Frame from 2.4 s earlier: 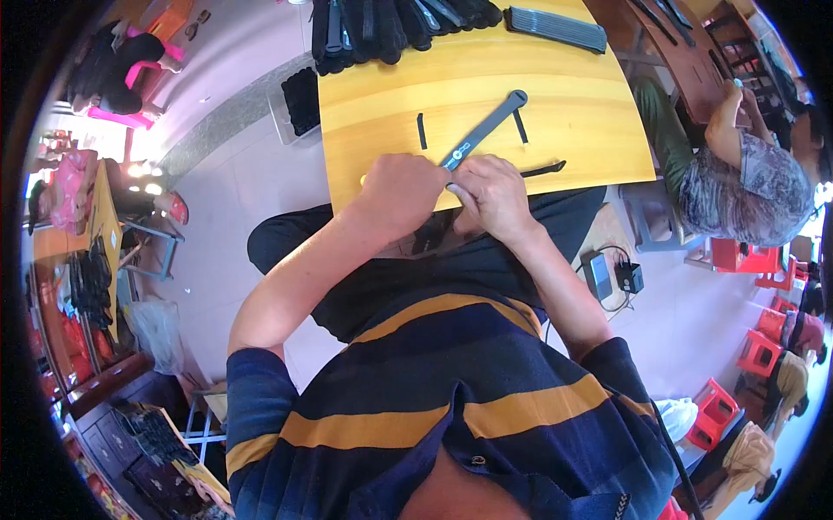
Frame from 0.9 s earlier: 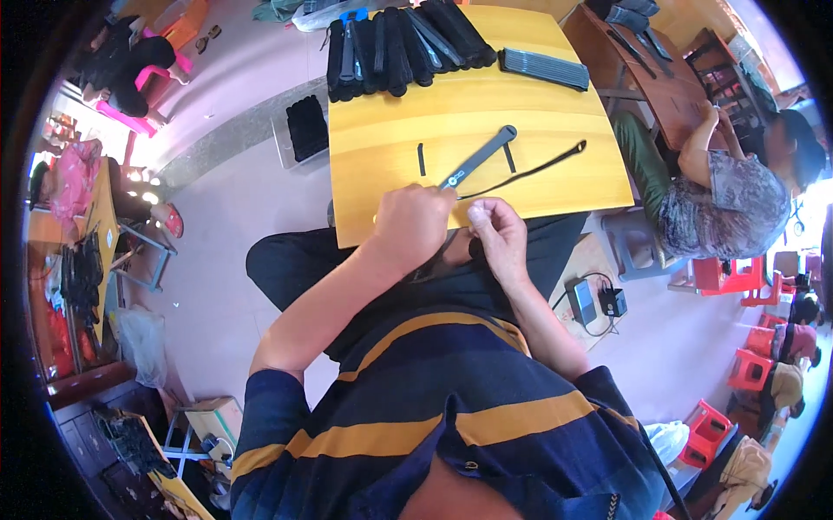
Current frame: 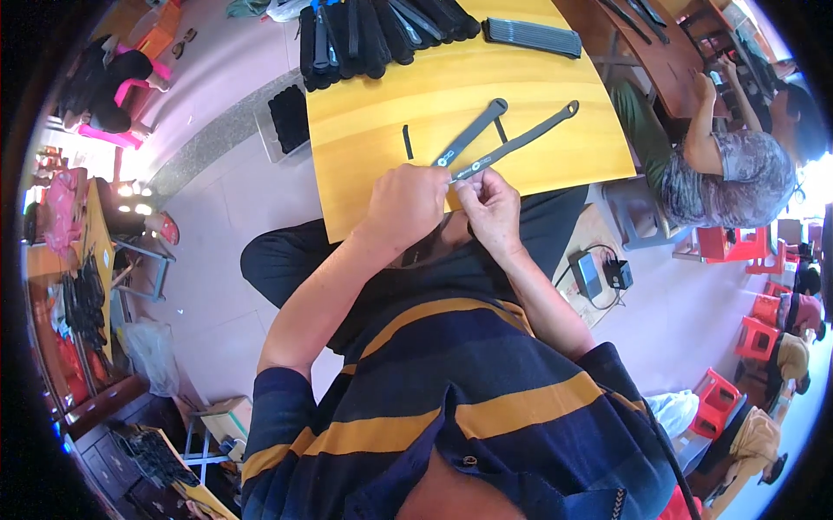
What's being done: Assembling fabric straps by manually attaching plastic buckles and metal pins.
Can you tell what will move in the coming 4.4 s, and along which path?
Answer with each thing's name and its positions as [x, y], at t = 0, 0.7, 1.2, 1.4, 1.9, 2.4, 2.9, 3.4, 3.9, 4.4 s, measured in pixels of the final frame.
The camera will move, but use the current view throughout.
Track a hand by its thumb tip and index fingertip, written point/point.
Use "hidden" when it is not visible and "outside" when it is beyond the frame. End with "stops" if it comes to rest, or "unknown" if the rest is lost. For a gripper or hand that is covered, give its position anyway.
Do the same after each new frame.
grey logo strap with black back: [518, 143] [517, 143] [516, 143] [529, 142] [534, 137] [532, 142] [518, 132] [476, 144] [453, 171] [515, 258]
yellow-handled pry tool: hidden hidden hidden hidden [373, 200] hidden hidden hidden [413, 261] [346, 306]
left hand: [442, 186]/[444, 184] [447, 187]/[444, 192] [443, 193]/[444, 190] [445, 186]/[456, 170] [446, 179]/[463, 167] [459, 191]/[468, 181] [452, 197]/[443, 196] [457, 216]/[441, 220] [452, 232]/[431, 245] [307, 289]/[301, 297]
right hand: [458, 183]/[459, 183] [464, 188]/[466, 193] [460, 190]/[460, 191] [463, 181]/[463, 182] [465, 176]/[468, 177] [474, 182]/[473, 181] [467, 196]/[463, 192] [461, 225]/[451, 215] [490, 238]/[493, 255] [580, 263]/[593, 268]

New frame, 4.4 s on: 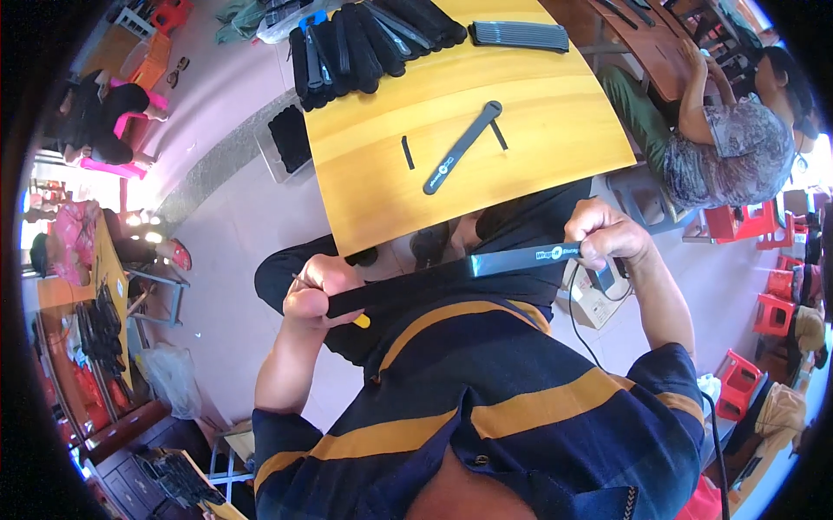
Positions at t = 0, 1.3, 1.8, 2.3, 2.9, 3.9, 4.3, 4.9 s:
grey logo strap with black back: [521, 259] [604, 92] [589, 127] stops
black strap with buckle: [397, 289] [193, 266] [252, 263] [288, 248] [325, 238] [343, 229] [352, 244] [517, 179]
yellow-handled pry tool: [359, 318] [245, 325] [286, 318] [315, 324] [338, 317] [346, 312] [357, 302] hidden
left hand: [321, 305]/[316, 313] [180, 338]/[195, 344] [215, 314]/[233, 324] [247, 309]/[265, 317] [273, 296]/[289, 307] [288, 283]/[302, 300] [315, 266]/[320, 286] [500, 252]/[485, 264]
right hand: [584, 257]/[599, 262] [630, 107]/[626, 119] [603, 159]/[601, 167] [597, 150]/[595, 159] [598, 165]/[598, 179] [604, 155]/[608, 156] [599, 174]/[603, 159] [527, 184]/[507, 192]

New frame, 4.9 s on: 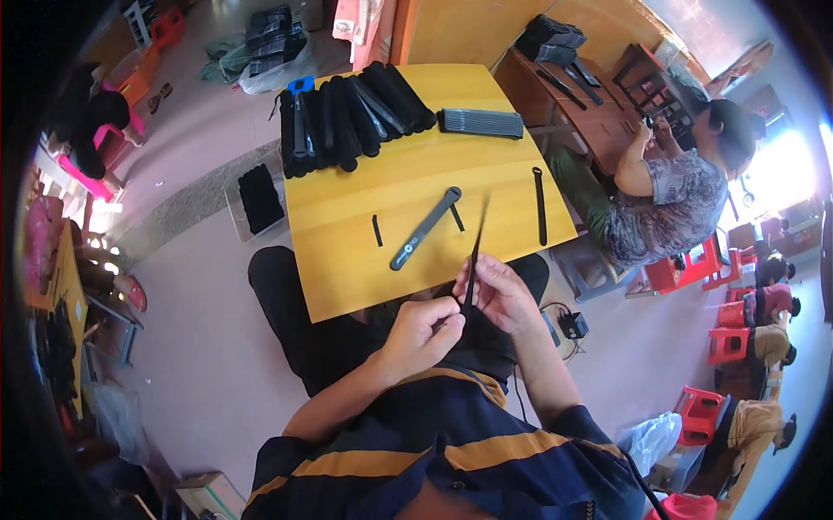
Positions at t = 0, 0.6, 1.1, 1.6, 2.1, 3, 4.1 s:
stack of grey logo straps: [426, 227] [426, 227] [424, 229] [421, 215] [396, 267] [397, 274] [399, 277]
black strap with buckle: [475, 256] [511, 194] stops
left hand: [461, 319]/[447, 329] [437, 315]/[436, 325] [429, 326]/[425, 331] [421, 328]/[416, 332] [342, 300]/[343, 299] [332, 302]/[335, 297] [348, 298]/[342, 302]
right hand: [483, 260]/[466, 267] [511, 200]/[513, 205] [458, 213]/[451, 198] [428, 220]/[420, 210] [403, 275]/[397, 262] [366, 288]/[368, 279] [382, 293]/[379, 281]

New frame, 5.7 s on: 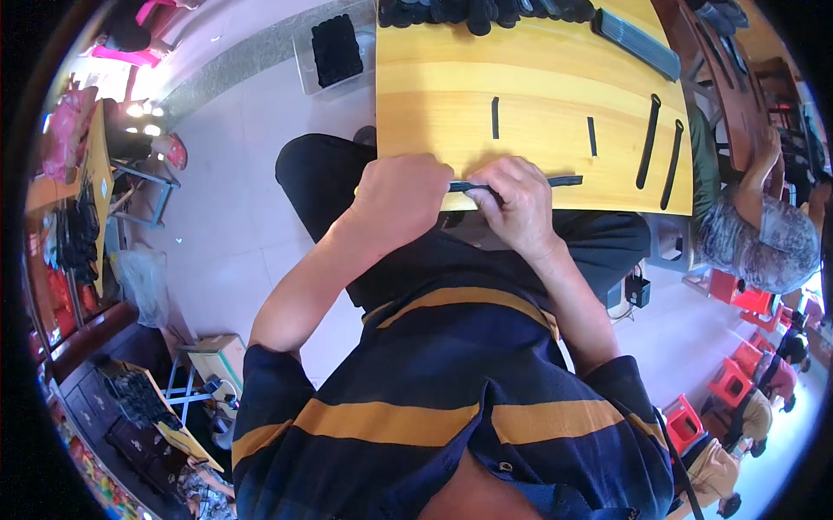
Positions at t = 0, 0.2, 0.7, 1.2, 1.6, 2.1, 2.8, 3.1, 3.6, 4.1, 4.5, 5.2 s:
stack of grey logo straps: [514, 183] [514, 183] [513, 183] [513, 183] [512, 183] [510, 183] [519, 177] [518, 178] [520, 175] [555, 177] [559, 156] [536, 138]
yellow-handled pry tool: [358, 191] [358, 190] [358, 188] [365, 183] [358, 188] [353, 186] [354, 188] [355, 185] [354, 181] [371, 220] [379, 238] [448, 238]
left hand: [433, 186]/[427, 191] [431, 186]/[429, 189] [438, 186]/[430, 188] [438, 186]/[433, 188] [423, 192]/[423, 192] [415, 194]/[417, 193] [430, 181]/[432, 180] [429, 181]/[432, 178] [428, 185]/[457, 181] [454, 204]/[483, 188] [466, 221]/[492, 201] [487, 250]/[474, 223]

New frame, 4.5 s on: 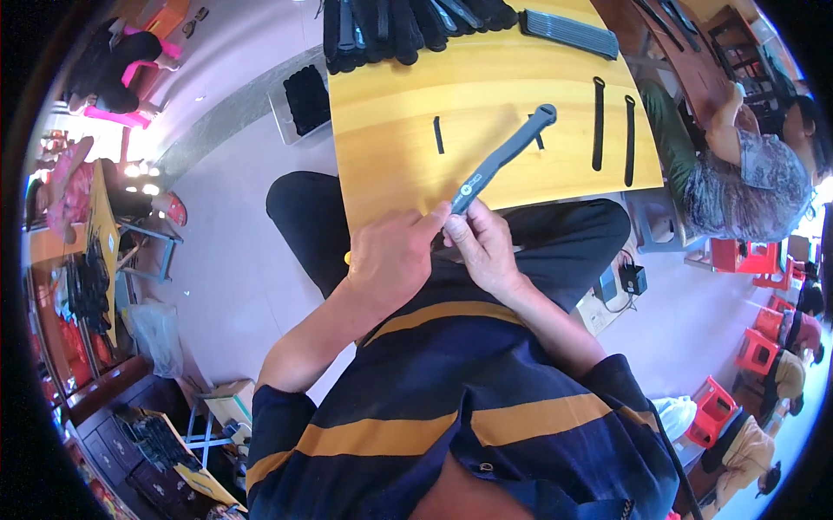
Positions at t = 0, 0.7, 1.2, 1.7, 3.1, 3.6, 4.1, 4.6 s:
stack of grey logo straps: [501, 156] [474, 144] [441, 169] [418, 194] [461, 158] [436, 177] [448, 249] [550, 210]
black strap with buckle: hidden hidden hidden hidden hidden hidden [409, 259] [197, 183]
yellow-handled pry tool: [349, 257] [404, 247] [331, 244] hidden hidden hidden hidden [170, 231]
left hand: [424, 232]/[445, 210] [442, 252]/[426, 230] [434, 264]/[417, 264] [431, 293]/[408, 299] [494, 239]/[477, 250] [495, 275]/[451, 270] [351, 253]/[308, 250] [163, 171]/[165, 205]
right hand: [447, 219]/[446, 220] [444, 228]/[442, 233] [439, 267]/[439, 270] [450, 300]/[450, 298] [509, 242]/[498, 252] [476, 262]/[480, 256] [531, 280]/[534, 277] [592, 258]/[585, 271]

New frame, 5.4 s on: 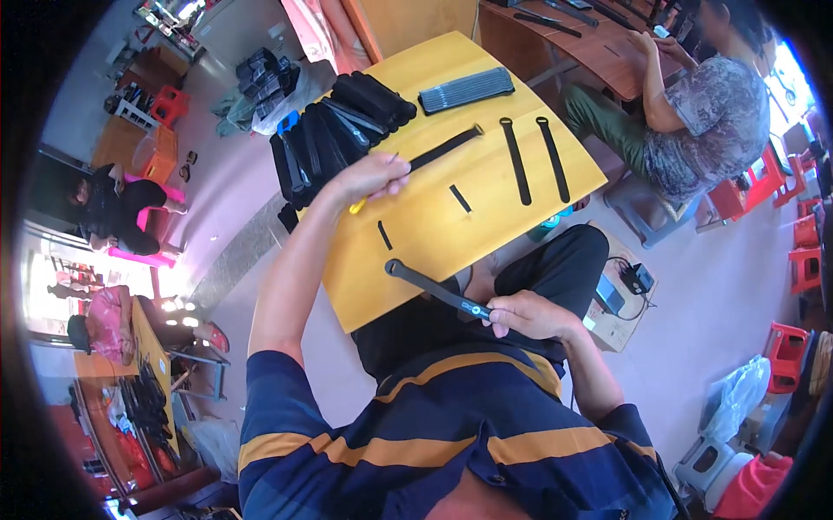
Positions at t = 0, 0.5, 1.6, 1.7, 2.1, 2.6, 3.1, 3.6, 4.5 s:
stack of grey logo straps: [439, 291] [427, 287] [437, 290] [436, 290] [429, 265] stops
yellow-handled pry tool: [358, 205] [388, 162] hidden hidden [367, 270] [366, 275] [365, 280] [376, 277] [379, 279]
left hand: [409, 165]/[401, 183] [399, 170]/[380, 179] [425, 294]/[426, 303] [424, 296]/[426, 307] [376, 272]/[374, 268] [372, 277]/[376, 280] [360, 281]/[358, 286] [366, 280]/[367, 282] [369, 287]/[386, 276]
right hand: [490, 315]/[490, 324] [480, 316]/[480, 324] [437, 297]/[431, 283] [436, 293]/[429, 278] [433, 273]/[426, 261] [422, 268]/[416, 255] [393, 276]/[388, 263] [395, 279]/[395, 272] [396, 279]/[396, 275]

